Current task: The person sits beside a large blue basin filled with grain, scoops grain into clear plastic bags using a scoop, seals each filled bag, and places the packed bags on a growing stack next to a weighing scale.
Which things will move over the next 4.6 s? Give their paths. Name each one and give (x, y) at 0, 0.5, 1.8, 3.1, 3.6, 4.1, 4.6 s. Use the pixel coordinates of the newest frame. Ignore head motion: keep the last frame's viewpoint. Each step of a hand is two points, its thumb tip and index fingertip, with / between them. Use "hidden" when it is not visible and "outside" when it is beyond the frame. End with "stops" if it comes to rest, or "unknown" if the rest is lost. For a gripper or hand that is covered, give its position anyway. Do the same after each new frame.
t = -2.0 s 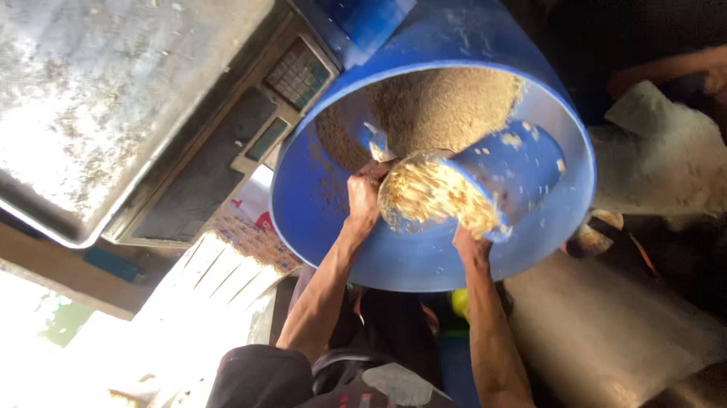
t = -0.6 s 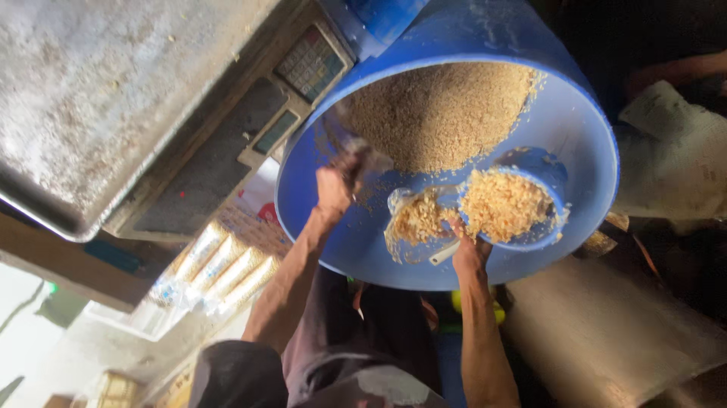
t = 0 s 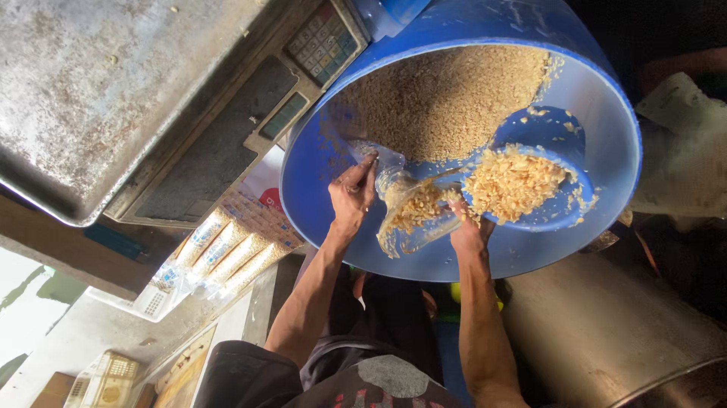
blue plastic scoop: (530, 173) (527, 167) (538, 197) (519, 204) (501, 198) (519, 222) (496, 215)
clear plastic funnel: (415, 212) (421, 202) (420, 200) (435, 208) (427, 204) (438, 196) (425, 190)
clear printed plastic bag: (370, 156) (374, 155) (387, 147) (392, 146) (393, 145) (395, 144) (389, 141)
left hand: (374, 166)/(373, 153) (373, 180)/(374, 163) (408, 186)/(407, 174) (411, 183)/(420, 165) (413, 182)/(421, 161) (407, 177)/(425, 163) (401, 171)/(411, 157)
right hand: (455, 205)/(456, 197) (450, 189)/(469, 173) (484, 226)/(484, 219) (474, 229)/(480, 220) (474, 232)/(485, 220) (470, 235)/(481, 226) (460, 224)/(472, 218)

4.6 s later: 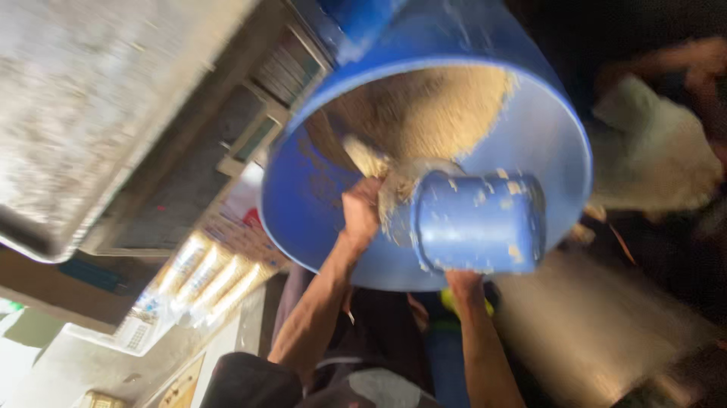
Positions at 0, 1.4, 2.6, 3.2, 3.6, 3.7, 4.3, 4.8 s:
blue plastic scoop: (477, 221) (372, 85) stops
clear printed plastic bag: (365, 156) (382, 154) (412, 197) (162, 25) (141, 22) (121, 30) (103, 2) (145, 303)
left hand: (379, 185)/(387, 171) (396, 179)/(388, 155) (402, 239)/(365, 186) (136, 133)/(67, 51) (132, 143)/outside (117, 138)/outside (157, 77)/outside (208, 254)/(139, 232)
right hand: (441, 232)/(452, 225) (403, 190)/(405, 188) (457, 214)/(459, 216) outside outside outside outside (404, 143)/(401, 139)

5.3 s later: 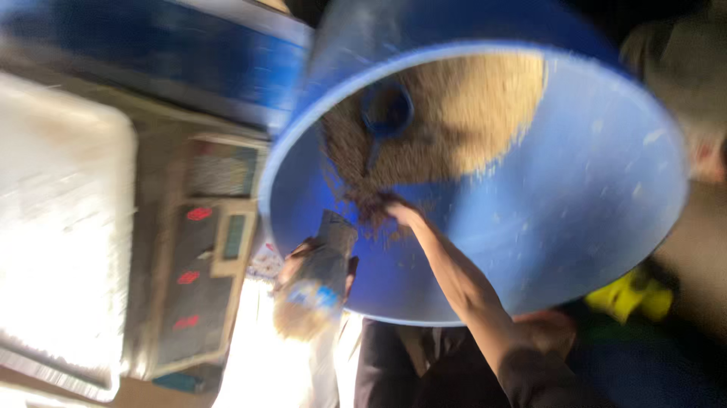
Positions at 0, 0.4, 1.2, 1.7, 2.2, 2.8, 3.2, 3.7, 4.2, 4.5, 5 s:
clear printed plastic bag: (315, 283) (364, 229) (385, 177) (396, 174) (374, 189) (405, 280) (291, 376) (223, 339) stops
left hand: (327, 253)/(313, 241) (347, 223)/(310, 201) (370, 191)/(342, 162) (365, 191)/(342, 171) (391, 206)/(335, 187) (407, 305)/(365, 280) outside (196, 383)/(191, 376) (197, 362)/(186, 365) (205, 362)/(197, 380) (382, 292)/(359, 273)
right hand: (352, 198)/(352, 199) (405, 179)/(390, 174) (394, 203)/(373, 172) (452, 146)/(441, 121) (380, 185)/(379, 186) (392, 176)/(389, 174) (270, 285)/(270, 291) (196, 318)/(200, 293) (199, 312)/(210, 280) (234, 312)/(241, 311) (425, 192)/(401, 169)

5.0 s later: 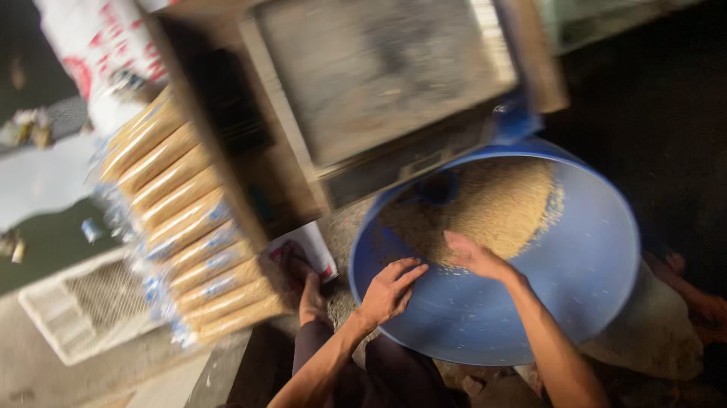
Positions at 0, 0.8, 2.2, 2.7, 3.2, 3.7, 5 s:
clear plastic funnel: hidden hidden hidden (432, 248) (445, 302) (380, 262) (341, 271)
clear printed plastic bag: hidden (477, 66) (371, 234) (401, 232) (418, 226) (380, 217) (334, 228)
left hand: (408, 289)/(421, 266) (451, 229)/(426, 191) (356, 235)/(360, 223) (395, 239)/(400, 230) (422, 250)/(427, 241) (369, 252)/(377, 236) (324, 246)/(333, 239)
right hand: (453, 258)/(449, 236) (505, 87)/(505, 87) (395, 226)/(403, 225) (429, 257)/(437, 251) (494, 306)/(467, 280) (399, 267)/(400, 246) (424, 232)/(426, 231)

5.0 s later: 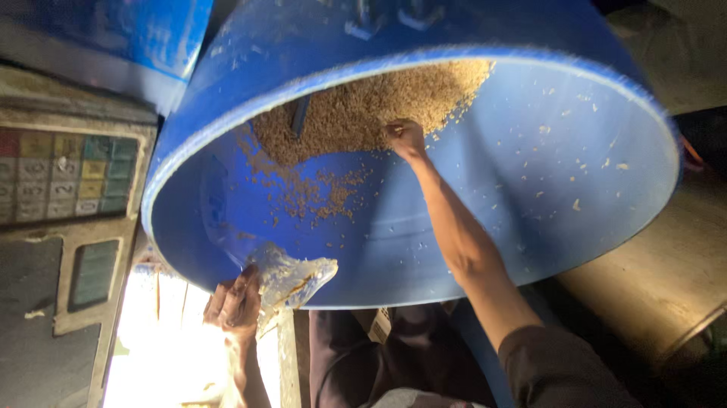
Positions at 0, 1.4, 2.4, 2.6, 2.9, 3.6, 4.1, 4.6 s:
blue plastic scoop: (300, 113) (300, 113) (422, 91) (441, 88) (376, 109) (381, 116) (395, 88) (354, 161)
clear plastic funnel: (291, 283) (305, 240) (293, 285) (295, 280) (299, 285) (297, 294) (292, 296) (314, 278)
clear printed plastic bag: (241, 244) (272, 207) (247, 234) (249, 231) (255, 236) (249, 241) (244, 234) (269, 233)
left hand: (250, 270)/(247, 265) (279, 227)/(268, 210) (253, 276)/(252, 272) (257, 276)/(257, 269) (260, 272)/(262, 269) (261, 281)/(258, 285) (251, 286)/(252, 282) (264, 264)/(258, 257)
right hand: (376, 116)/(378, 113) outside/(188, 315) outside (427, 95)/(463, 77) (386, 104)/(416, 72) (385, 121)/(406, 89) (380, 95)/(395, 90) (355, 183)/(377, 197)

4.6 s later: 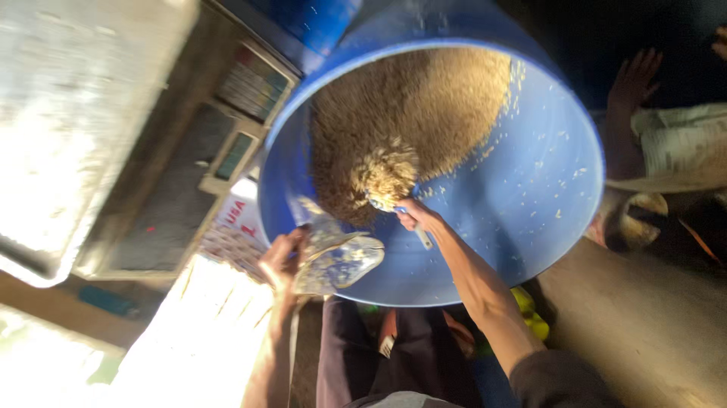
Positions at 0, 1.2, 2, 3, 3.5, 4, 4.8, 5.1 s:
blue plastic scoop: (386, 176) (492, 158) (517, 171) (500, 183) (541, 201) (510, 175) (492, 178) (513, 174)
clear plastic funnel: (338, 261) (420, 197) (440, 223) (428, 219) (430, 213) (422, 218) (411, 214) (437, 194)
clear printed plastic bag: (311, 215) (368, 166) (375, 180) (372, 178) (365, 181) stops
left hand: (301, 241)/(299, 232) (390, 189)/(384, 170) (406, 203)/(405, 200) (397, 200)/(398, 193) (395, 203)/(395, 192) (394, 195)/(392, 201) (395, 198)/(389, 187) (371, 195)/(368, 194)
right hand: (383, 199)/(399, 213) (468, 200)/(474, 185) (489, 219)/(495, 206) (478, 216)/(484, 211) (503, 229)/(507, 216) (486, 230)/(481, 211) (492, 224)/(501, 200) (486, 214)/(494, 186)

